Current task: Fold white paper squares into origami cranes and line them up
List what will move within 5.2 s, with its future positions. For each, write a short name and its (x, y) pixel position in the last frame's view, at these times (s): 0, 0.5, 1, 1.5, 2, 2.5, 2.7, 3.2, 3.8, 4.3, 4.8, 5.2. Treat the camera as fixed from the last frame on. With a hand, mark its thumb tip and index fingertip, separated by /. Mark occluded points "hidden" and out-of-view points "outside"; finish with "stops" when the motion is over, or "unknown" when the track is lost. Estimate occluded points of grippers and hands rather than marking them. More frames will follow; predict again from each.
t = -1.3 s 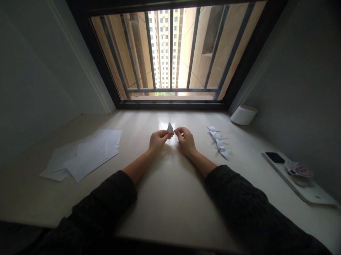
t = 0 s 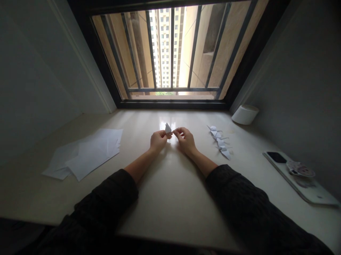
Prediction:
right hand: (175, 131)/(175, 134) (180, 128)/(178, 125) (178, 130)/(177, 126) (178, 130)/(177, 127) (177, 131)/(177, 129) (179, 130)/(178, 129) stops

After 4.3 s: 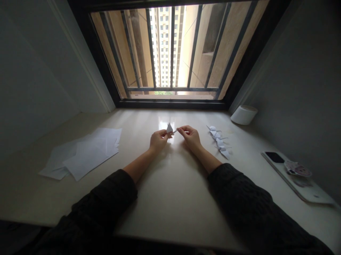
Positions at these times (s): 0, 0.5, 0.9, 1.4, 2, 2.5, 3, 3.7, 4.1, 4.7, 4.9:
right hand: (178, 129)/(178, 131) (179, 127)/(178, 129) (178, 130)/(177, 131) (178, 129)/(179, 132) (181, 127)/(179, 128) (178, 128)/(177, 131) (181, 126)/(178, 126) (172, 134)/(172, 136) stops

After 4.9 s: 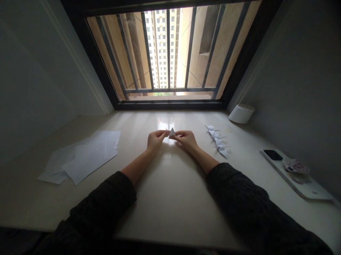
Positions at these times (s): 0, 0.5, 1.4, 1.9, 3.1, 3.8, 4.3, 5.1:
right hand: (171, 136)/(171, 135) (170, 136)/(171, 136) (170, 134)/(171, 133) (170, 136)/(170, 136) (176, 129)/(174, 132) (177, 130)/(174, 132) (177, 129)/(177, 132) (175, 131)/(174, 133)

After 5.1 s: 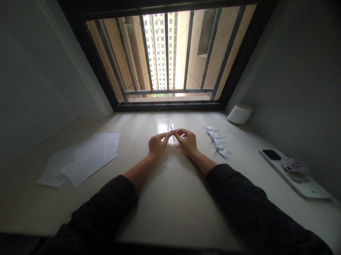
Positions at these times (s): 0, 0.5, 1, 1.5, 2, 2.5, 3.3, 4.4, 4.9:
left hand: (171, 134)/(171, 133) (171, 129)/(169, 138) (172, 132)/(174, 138) (171, 131)/(172, 142) (169, 128)/(170, 141) (167, 128)/(168, 140) (170, 129)/(169, 139) (165, 128)/(169, 136) (177, 136)/(173, 126)
right hand: (174, 132)/(174, 134) (173, 130)/(172, 135) (175, 131)/(177, 137) (177, 130)/(176, 139) (179, 127)/(176, 137) (178, 127)/(177, 137) (175, 130)/(175, 138) (175, 134)/(172, 127) (177, 130)/(175, 127)

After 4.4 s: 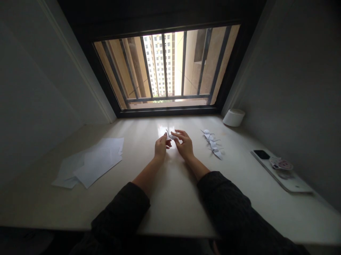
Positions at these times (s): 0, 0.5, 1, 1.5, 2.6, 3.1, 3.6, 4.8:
white paper origami crane: (170, 137) (176, 134) (175, 137) (176, 141) (177, 140) (169, 136) stops
left hand: (165, 133)/(169, 140) (176, 140)/(172, 131) (174, 140)/(174, 135) (177, 142)/(176, 138) (176, 141)/(176, 136) (168, 137)/(168, 133) (168, 138)/(169, 133) (168, 140)/(170, 134)
right hand: (174, 138)/(171, 132) (176, 135)/(174, 132) (174, 137)/(172, 134) (176, 138)/(174, 133) (179, 138)/(178, 139) (176, 135)/(172, 141) (170, 139)/(169, 145) (167, 144)/(169, 144)

